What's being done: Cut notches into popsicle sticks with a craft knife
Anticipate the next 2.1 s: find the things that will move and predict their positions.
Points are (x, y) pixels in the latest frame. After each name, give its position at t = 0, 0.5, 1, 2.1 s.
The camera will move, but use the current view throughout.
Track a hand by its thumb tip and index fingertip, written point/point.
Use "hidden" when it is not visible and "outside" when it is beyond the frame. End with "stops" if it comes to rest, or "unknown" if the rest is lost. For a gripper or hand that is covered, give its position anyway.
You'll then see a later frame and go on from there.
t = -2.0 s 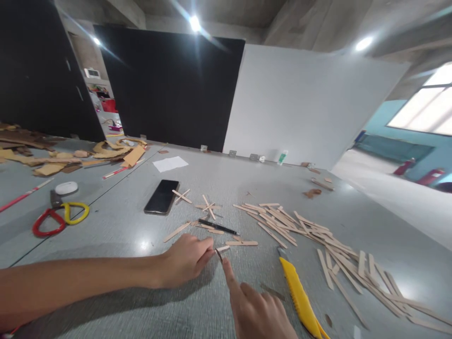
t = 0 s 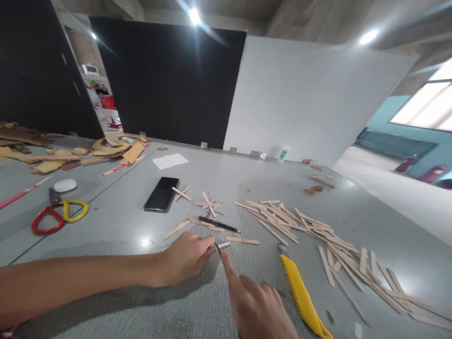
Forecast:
right hand: (246, 296)/(222, 255) (249, 307)/(223, 259) (244, 295)/(224, 257) (243, 295)/(221, 254)

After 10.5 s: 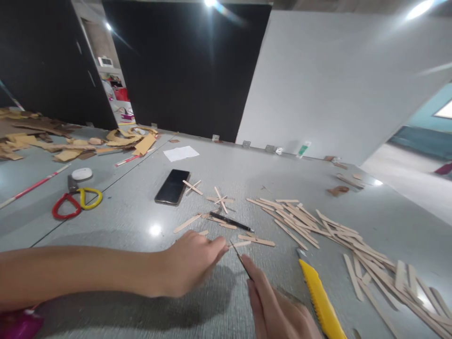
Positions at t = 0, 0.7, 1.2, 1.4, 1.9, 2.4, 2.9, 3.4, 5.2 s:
popsicle stick with marked notch: (234, 246) (231, 252) (228, 248) (230, 249) (231, 251) (228, 248) (230, 249) (228, 245) (263, 313)
slim craft knife: (246, 267) (236, 264) (232, 256) (235, 259) (235, 259) (233, 257) (233, 258) (233, 254) hidden
left hand: (219, 248)/(214, 261) (221, 250)/(211, 262) (219, 251)/(210, 263) (220, 249)/(210, 262) (220, 248)/(212, 262) (221, 249)/(211, 261) (222, 247)/(210, 261) (222, 248)/(210, 261) (246, 322)/(225, 322)
right hand: (259, 298)/(245, 254) (252, 292)/(235, 257) (246, 279)/(228, 253) (249, 283)/(232, 254) (249, 282)/(232, 253) (249, 282)/(233, 252) (254, 297)/(233, 259) (247, 280)/(231, 252) unknown

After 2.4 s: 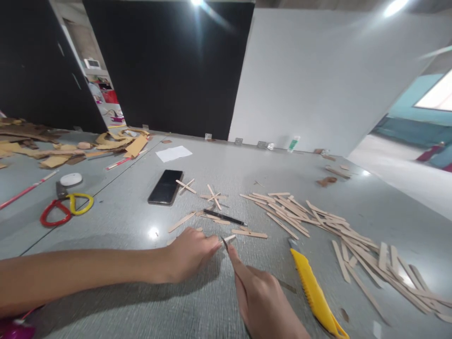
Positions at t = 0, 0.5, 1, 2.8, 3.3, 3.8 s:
popsicle stick with marked notch: (223, 242) (225, 243) (223, 239) (253, 298) (248, 293) (236, 253)
slim craft knife: (227, 250) (229, 252) (228, 248) hidden hidden (274, 246)
left hand: (216, 243)/(207, 257) (216, 242)/(206, 256) (217, 242)/(206, 256) (236, 307)/(218, 311) (257, 296)/(217, 327) (229, 257)/(217, 294)
right hand: (243, 273)/(228, 246) (249, 287)/(228, 253) (242, 271)/(226, 246) unknown

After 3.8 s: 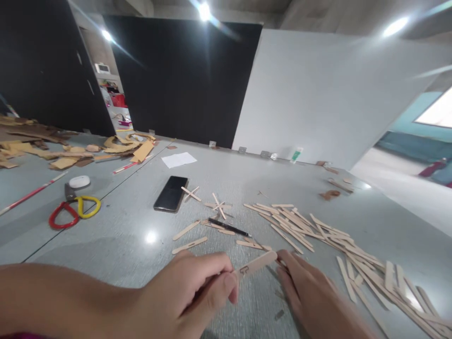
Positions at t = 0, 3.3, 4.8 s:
popsicle stick with marked notch: (246, 269) (240, 301) (240, 290)
slim craft knife: (280, 262) (300, 284) (300, 284)
left hand: (240, 273)/(226, 311) (231, 338)/(246, 314) (230, 337)/(251, 302)

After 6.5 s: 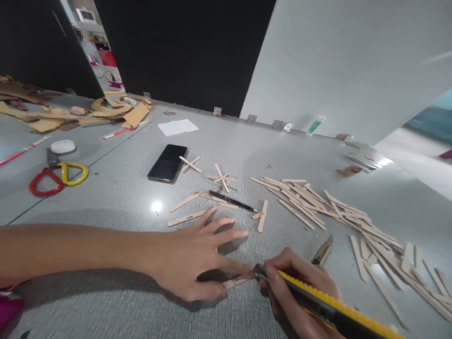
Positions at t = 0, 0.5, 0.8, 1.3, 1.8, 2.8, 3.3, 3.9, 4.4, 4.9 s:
popsicle stick with marked notch: (239, 280) (236, 285) (241, 294) (238, 291) (239, 292) (229, 307) (229, 307) (229, 307) (229, 307) hidden
large yellow utility knife: (321, 304) (307, 317) (307, 313) (299, 311) (302, 312) (308, 320) (305, 313) (291, 305) (296, 283) (284, 271)
black pen: (232, 202) (232, 202) (232, 202) (232, 202) (232, 202) (232, 202) (232, 202) (232, 202) (261, 188) (320, 205)
left hand: (225, 291)/(256, 273) (233, 316)/(258, 274) (236, 325)/(263, 271) (234, 320)/(260, 276) (235, 325)/(260, 276) (259, 299)/(271, 282) (271, 311)/(271, 300) (280, 327)/(287, 317) (293, 317)/(277, 302) (276, 297)/(256, 281)
right hand: (263, 265)/(269, 288) (254, 274)/(263, 310) (254, 271)/(263, 307) (252, 273)/(258, 303) (254, 275)/(260, 304) (250, 288)/(251, 301) unknown

